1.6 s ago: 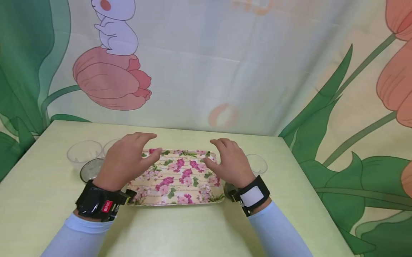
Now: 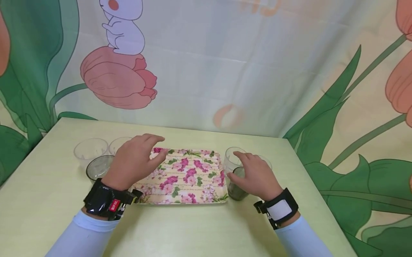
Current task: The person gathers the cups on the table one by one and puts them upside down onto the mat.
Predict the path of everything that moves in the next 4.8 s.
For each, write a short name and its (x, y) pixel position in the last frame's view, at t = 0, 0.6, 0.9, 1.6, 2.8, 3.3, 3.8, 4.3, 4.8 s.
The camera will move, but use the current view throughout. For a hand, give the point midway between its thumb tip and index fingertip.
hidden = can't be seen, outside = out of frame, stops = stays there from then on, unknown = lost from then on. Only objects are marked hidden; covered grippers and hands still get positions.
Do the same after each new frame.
smoky gray glass cup: (237, 185) (237, 185) (237, 185) (237, 185) (239, 182) (236, 181) (232, 173) (228, 168) (225, 168)
left hand: (166, 143) (166, 144) (167, 145) (167, 146) (167, 148) (168, 149) stops
right hand: (224, 160) (226, 163) (226, 164) (227, 167) (226, 170) (224, 168) (223, 162) (221, 159) (219, 159)

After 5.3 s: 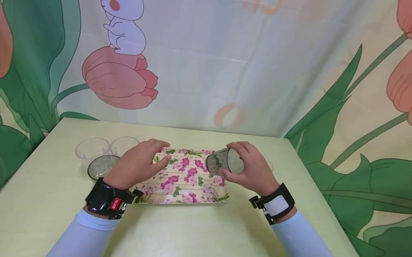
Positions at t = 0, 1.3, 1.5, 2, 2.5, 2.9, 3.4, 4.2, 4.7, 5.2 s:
smoky gray glass cup: (223, 162) (206, 156) (203, 157) (198, 156) (193, 156) (189, 156) (186, 156) (186, 155) (183, 152) (182, 151)
left hand: (170, 150) (174, 153) (174, 153) (175, 154) (177, 156) (176, 157) (177, 157) (178, 154) (175, 151) (174, 150)
right hand: (218, 155) (203, 151) (201, 151) (197, 151) (192, 152) (189, 152) (187, 152) (189, 150) stops

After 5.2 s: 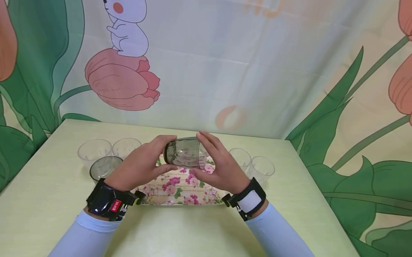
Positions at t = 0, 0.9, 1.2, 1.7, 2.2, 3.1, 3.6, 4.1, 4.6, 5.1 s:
smoky gray glass cup: (184, 153) (185, 153) (185, 152) (185, 153) (183, 153) (177, 152) (175, 154) (174, 156) (174, 155) (171, 151)
right hand: (192, 151) (195, 151) (195, 152) (195, 152) (191, 154) (191, 152) (198, 146) (208, 145) stops

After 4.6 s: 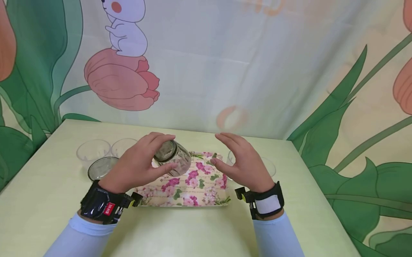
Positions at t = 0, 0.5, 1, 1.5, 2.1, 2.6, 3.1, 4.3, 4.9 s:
smoky gray glass cup: (173, 156) (170, 152) (166, 151) (164, 152) (160, 155) (159, 156) (159, 157) (166, 154) (166, 154)
left hand: (175, 150) (173, 146) (169, 144) (169, 143) (166, 145) (167, 146) (167, 145) (179, 138) (182, 142)

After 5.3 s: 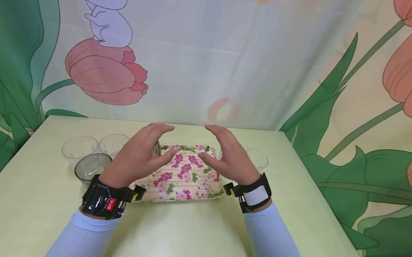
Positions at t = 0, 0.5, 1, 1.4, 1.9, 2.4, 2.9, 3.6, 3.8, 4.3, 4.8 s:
right hand: (199, 139) (198, 140) (196, 141) (196, 142) (203, 141) (214, 142) (223, 144) (232, 148) (234, 149) (236, 151) (236, 152)

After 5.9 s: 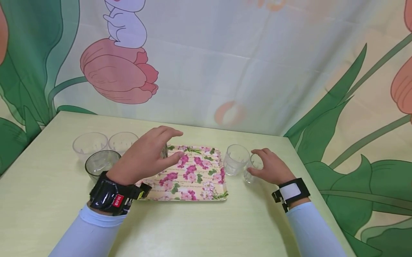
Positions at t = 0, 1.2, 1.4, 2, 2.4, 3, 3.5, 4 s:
clear glass cup: (254, 168) (266, 165) (266, 163) (266, 159) (261, 157) (252, 151) (244, 149) (230, 151)
right hand: (240, 157) (249, 152) (249, 152) (250, 149) (245, 147) (238, 142) (230, 140) (220, 141)

